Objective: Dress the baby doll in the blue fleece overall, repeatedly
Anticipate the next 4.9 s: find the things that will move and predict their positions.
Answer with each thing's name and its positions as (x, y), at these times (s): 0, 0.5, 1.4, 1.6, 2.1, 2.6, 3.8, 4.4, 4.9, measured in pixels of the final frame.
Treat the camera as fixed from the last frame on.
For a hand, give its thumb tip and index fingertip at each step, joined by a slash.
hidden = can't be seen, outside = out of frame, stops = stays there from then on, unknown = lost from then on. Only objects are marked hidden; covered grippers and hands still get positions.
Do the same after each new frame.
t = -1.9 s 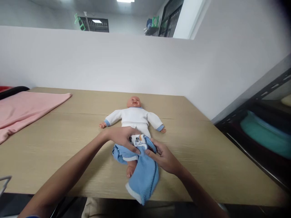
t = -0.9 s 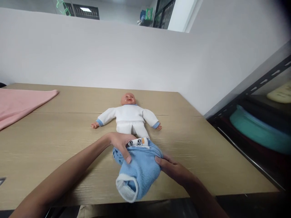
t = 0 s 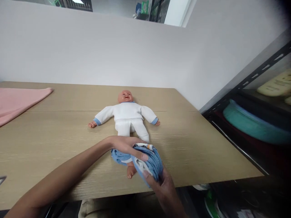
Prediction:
blue fleece overall: (145, 160) (149, 162) (146, 157) (147, 157) (141, 148) (139, 147) (133, 142) (130, 127) (129, 130)
left hand: (150, 165)/(150, 160) (142, 165)/(141, 156) (145, 154)/(145, 145) (144, 155)/(146, 144) (139, 152)/(144, 141) unknown
right hand: (146, 171)/(144, 158) (151, 169)/(153, 161) (153, 160)/(150, 154) (152, 160)/(148, 154) (152, 153)/(154, 147) (151, 153)/(148, 140) (140, 128)/(139, 125) (138, 117)/(139, 118) (141, 118)/(139, 120)

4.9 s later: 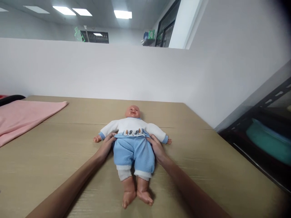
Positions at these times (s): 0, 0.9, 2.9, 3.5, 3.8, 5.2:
baby doll: (133, 136) (130, 137) (132, 140) (131, 139) (128, 140) (130, 137)
blue fleece overall: (134, 148) (131, 149) (131, 151) (130, 151) (126, 151) (130, 149)
left hand: (118, 137)/(118, 137) (118, 130)/(117, 133) (114, 131)/(114, 132) (109, 135)/(108, 134) (104, 134)/(104, 133) unknown
right hand: (146, 135)/(144, 137) (134, 131)/(134, 129) (105, 130)/(101, 125) (117, 124)/(110, 120) (118, 126)/(110, 123) (123, 121)/(127, 124)

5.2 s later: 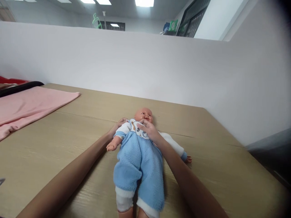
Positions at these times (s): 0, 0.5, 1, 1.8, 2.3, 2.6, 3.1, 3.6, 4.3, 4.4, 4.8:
baby doll: (141, 142) (141, 143) (144, 143) (146, 143) (147, 144) (146, 144) stops
blue fleece overall: (140, 156) (142, 159) (143, 159) (146, 158) (146, 159) (145, 158) (145, 160) (146, 162) (142, 160) stops
right hand: (135, 124)/(139, 126) (138, 124)/(142, 126) (139, 125)/(142, 127) (147, 126)/(147, 127) (157, 138)/(158, 130) outside/(134, 184) outside/(129, 196) (155, 216)/(157, 192) (184, 151)/(188, 147) (180, 142)/(188, 143) (164, 149)/(165, 146)

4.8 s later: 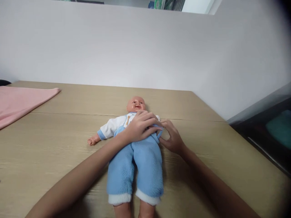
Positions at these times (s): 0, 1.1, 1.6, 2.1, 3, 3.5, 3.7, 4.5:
left hand: (161, 129)/(160, 127) (151, 120)/(150, 119) (142, 114)/(145, 113) (139, 115)/(143, 114) (145, 117)/(143, 118) (135, 122)/(136, 121) (117, 132)/(117, 128) (117, 134)/(114, 139)
right hand: (156, 135)/(156, 131) (158, 123)/(158, 126) unknown

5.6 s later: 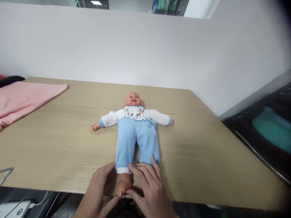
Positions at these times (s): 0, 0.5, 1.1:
left hand: (120, 191)/(116, 164) (121, 174)/(118, 153) (156, 123)/(158, 115)
right hand: (128, 182)/(128, 165) (172, 147)/(176, 133) (165, 125)/(169, 116)

